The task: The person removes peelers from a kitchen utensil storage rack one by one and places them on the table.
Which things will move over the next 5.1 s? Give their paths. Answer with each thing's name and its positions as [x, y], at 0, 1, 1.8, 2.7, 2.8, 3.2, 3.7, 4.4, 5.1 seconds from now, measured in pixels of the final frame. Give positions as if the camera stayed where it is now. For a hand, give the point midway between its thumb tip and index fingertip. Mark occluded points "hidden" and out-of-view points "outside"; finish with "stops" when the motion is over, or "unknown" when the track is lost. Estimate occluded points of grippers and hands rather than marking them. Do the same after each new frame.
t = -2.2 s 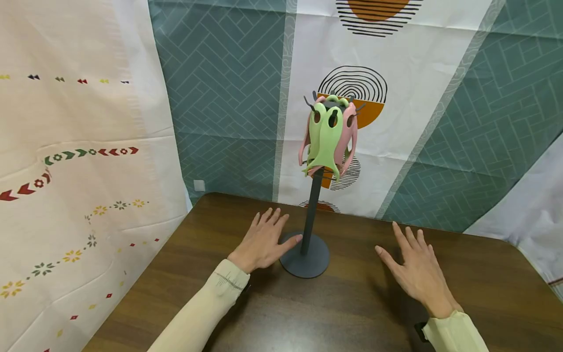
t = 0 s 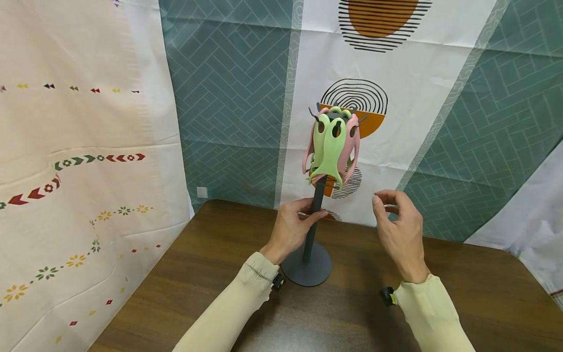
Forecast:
pink peeler: [356, 151] [356, 151] [356, 152] [358, 151] [359, 151] [362, 149] [364, 148] [367, 146] [369, 147]
right hand: [374, 197] [364, 169] [345, 168] [349, 167] [349, 166] [351, 166] [352, 163] stops

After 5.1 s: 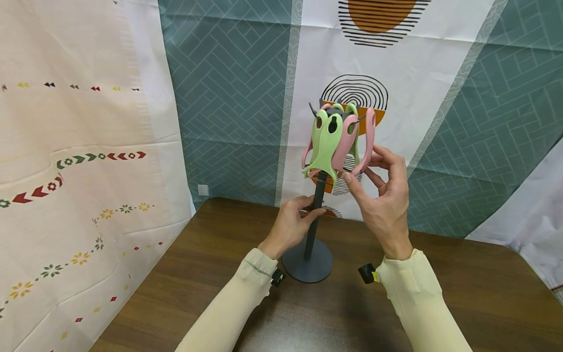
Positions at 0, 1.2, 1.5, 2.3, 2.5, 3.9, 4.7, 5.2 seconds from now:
pink peeler: [369, 144] [370, 157] [370, 161] [371, 167] [373, 169] [375, 184] [379, 190] [380, 196]
right hand: [356, 161] [358, 173] [358, 176] [359, 182] [360, 183] [365, 198] [369, 205] [372, 211]

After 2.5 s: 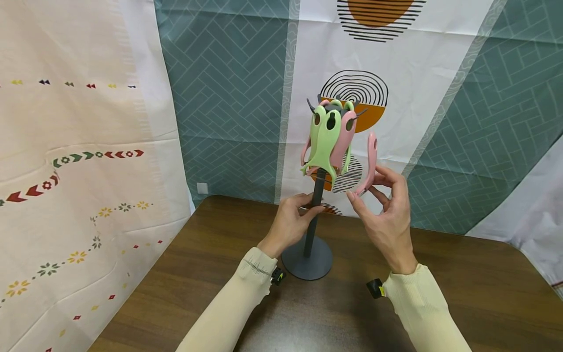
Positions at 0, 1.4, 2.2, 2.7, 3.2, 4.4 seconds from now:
pink peeler: [372, 166] [375, 182] [379, 188] [379, 194] [378, 199] [379, 210]
right hand: [359, 181] [364, 196] [369, 203] [371, 208] [370, 211] [370, 222]

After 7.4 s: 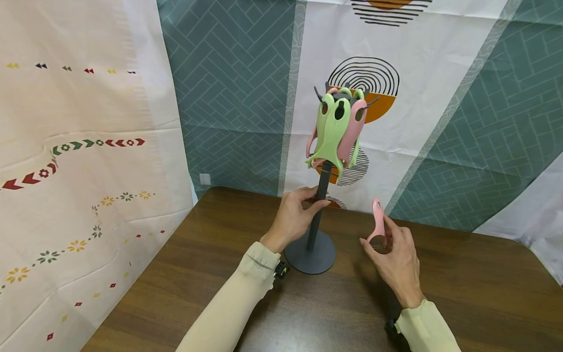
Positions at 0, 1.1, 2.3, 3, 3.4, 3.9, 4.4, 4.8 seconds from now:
pink peeler: [379, 222] [378, 231] [378, 238] [379, 242] [380, 244] stops
left hand: [327, 197] [328, 197] [331, 197] [333, 200] stops
right hand: [370, 229] [370, 234] [369, 243] [370, 249] [371, 252] [372, 255] stops

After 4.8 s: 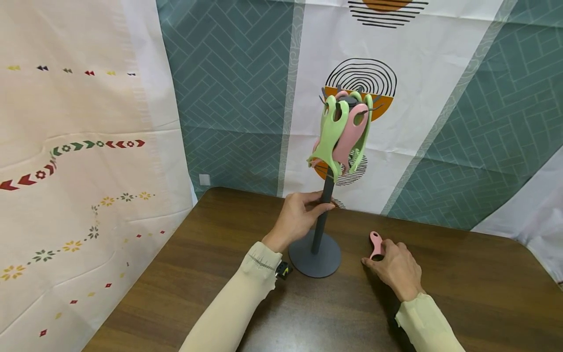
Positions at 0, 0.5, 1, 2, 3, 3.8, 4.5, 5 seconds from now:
dark gray utensil rack: [326, 196] [321, 195] [318, 196] [314, 196] [312, 197] stops
left hand: [332, 202] [327, 204] [322, 204] [318, 206] [314, 207] [311, 207] stops
right hand: [372, 256] [372, 255] [376, 240] [368, 214] [354, 200] [336, 181] [327, 172] [326, 166]

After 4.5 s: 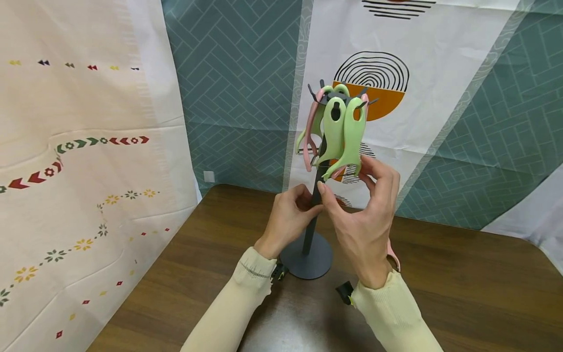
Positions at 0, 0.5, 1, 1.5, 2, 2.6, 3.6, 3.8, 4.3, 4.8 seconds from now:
light green peeler: [352, 141] [353, 141] [354, 140] [355, 138] [357, 137] [358, 134] [359, 144] [359, 145] [358, 149] [360, 156]
right hand: [338, 171] [337, 165] [339, 160] [338, 160] [337, 159] [339, 155] [339, 164] [339, 166] [338, 169] [341, 176]

